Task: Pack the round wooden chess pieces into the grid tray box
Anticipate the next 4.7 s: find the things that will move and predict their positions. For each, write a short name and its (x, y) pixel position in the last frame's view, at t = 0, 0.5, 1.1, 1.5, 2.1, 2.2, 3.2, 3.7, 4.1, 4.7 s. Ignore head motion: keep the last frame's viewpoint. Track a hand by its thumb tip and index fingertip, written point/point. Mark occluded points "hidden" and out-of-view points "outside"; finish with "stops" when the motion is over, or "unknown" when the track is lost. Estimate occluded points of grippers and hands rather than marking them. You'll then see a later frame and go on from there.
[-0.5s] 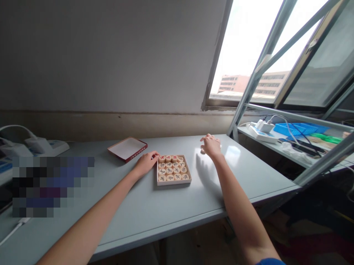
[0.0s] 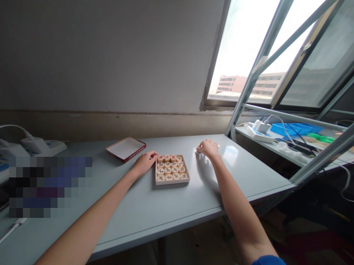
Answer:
round wooden chess piece: (199, 150) (199, 150) (180, 157) stops
round wooden chess piece: hidden hidden hidden hidden (195, 147) (193, 146) (161, 162) stops
right hand: (199, 148)/(200, 148) (201, 152)/(199, 150) (180, 157)/(180, 154) (180, 157)/(178, 152) (197, 146)/(194, 148) (193, 145)/(192, 145) (161, 166)/(158, 163) (161, 166)/(158, 164) (160, 166)/(157, 164) (207, 149)/(205, 147)

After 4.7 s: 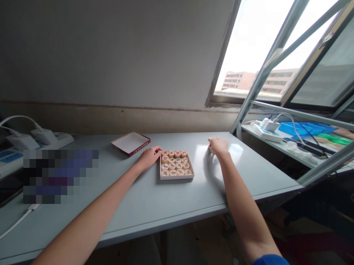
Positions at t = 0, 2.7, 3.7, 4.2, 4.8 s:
round wooden chess piece: (211, 146) (170, 157) stops

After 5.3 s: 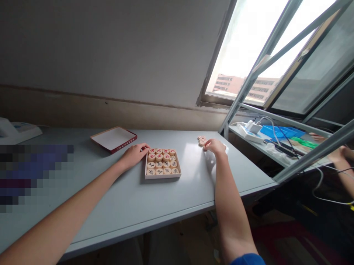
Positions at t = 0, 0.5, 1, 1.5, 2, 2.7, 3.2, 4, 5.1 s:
square tray box: (163, 164) (163, 164) (163, 164) (163, 164) (163, 164) (162, 165) (163, 152) stops
round wooden chess piece: (205, 148) (196, 145) (175, 157) (171, 146) stops
round wooden chess piece: hidden hidden hidden hidden hidden hidden hidden (201, 144) (152, 149)
left hand: (150, 148)/(151, 151) (149, 149)/(151, 151) (149, 149)/(151, 151) (148, 149)/(151, 151) (148, 149)/(151, 151) (149, 150)/(151, 151) (143, 147)/(147, 143) (149, 152)/(148, 156) (148, 150)/(149, 155)
right hand: (206, 149)/(205, 146) (195, 147)/(195, 145) (175, 159)/(175, 156) (176, 159)/(177, 151) (175, 158)/(179, 159) (176, 162)/(185, 167) (177, 148)/(179, 155) (201, 144)/(202, 142) (152, 153)/(152, 149)

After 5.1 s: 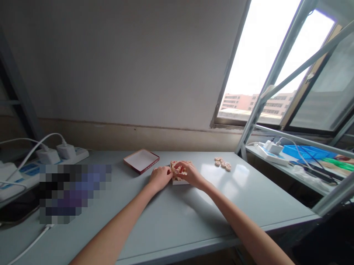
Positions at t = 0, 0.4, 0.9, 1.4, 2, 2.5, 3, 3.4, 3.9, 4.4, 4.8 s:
round wooden chess piece: hidden hidden hidden (216, 164) (210, 165) (188, 167) (182, 171) stops
right hand: (175, 173)/(175, 169) (178, 173)/(177, 168) (184, 169)/(182, 166) (218, 165)/(215, 162) (210, 164)/(210, 166) (188, 168)/(188, 164) (182, 172)/(183, 168) (184, 172)/(186, 170) (184, 172)/(186, 172) (194, 168)/(191, 167) (195, 167)/(192, 164)

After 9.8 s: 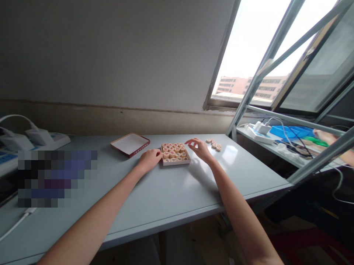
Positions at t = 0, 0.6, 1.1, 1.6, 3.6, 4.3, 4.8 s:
right hand: (189, 145)/(185, 145) (188, 144)/(186, 146) (195, 140)/(197, 145) (217, 132)/(217, 133) unknown

